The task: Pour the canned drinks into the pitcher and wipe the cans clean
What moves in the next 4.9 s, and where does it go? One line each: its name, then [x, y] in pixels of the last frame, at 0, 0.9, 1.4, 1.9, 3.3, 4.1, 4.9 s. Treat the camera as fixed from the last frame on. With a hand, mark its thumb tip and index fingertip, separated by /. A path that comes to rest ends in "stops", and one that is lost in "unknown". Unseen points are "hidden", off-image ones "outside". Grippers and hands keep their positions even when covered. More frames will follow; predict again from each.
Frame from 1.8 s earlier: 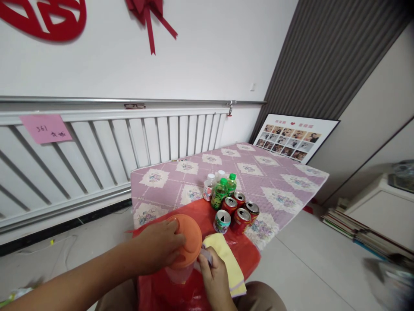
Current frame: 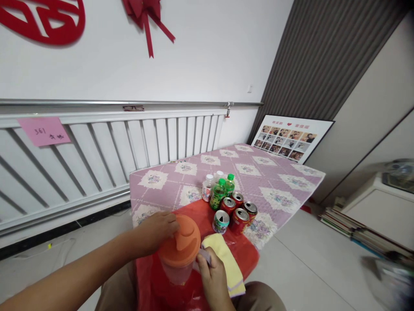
orange pitcher lid: [180, 240] [182, 234] [181, 237] [177, 231] [206, 257] [248, 249] [243, 255]
right hand: [198, 252]/[200, 264] [198, 252]/[201, 264] [199, 252]/[201, 265] [199, 253]/[200, 264] [227, 260]/[220, 245] [258, 259]/[259, 261] [253, 261]/[251, 262]

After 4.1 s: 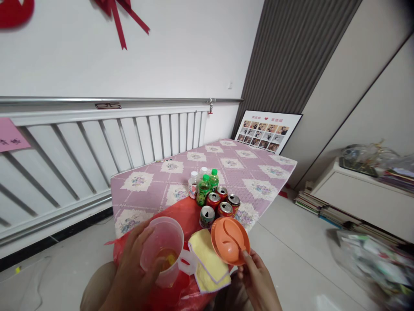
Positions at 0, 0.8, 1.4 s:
orange pitcher lid: [230, 240] [227, 245] [220, 243]
left hand: [159, 252]/[154, 228] [155, 259]/[147, 232] unknown
right hand: [239, 248]/[241, 250] [236, 250]/[235, 250] [219, 231]/[221, 219]

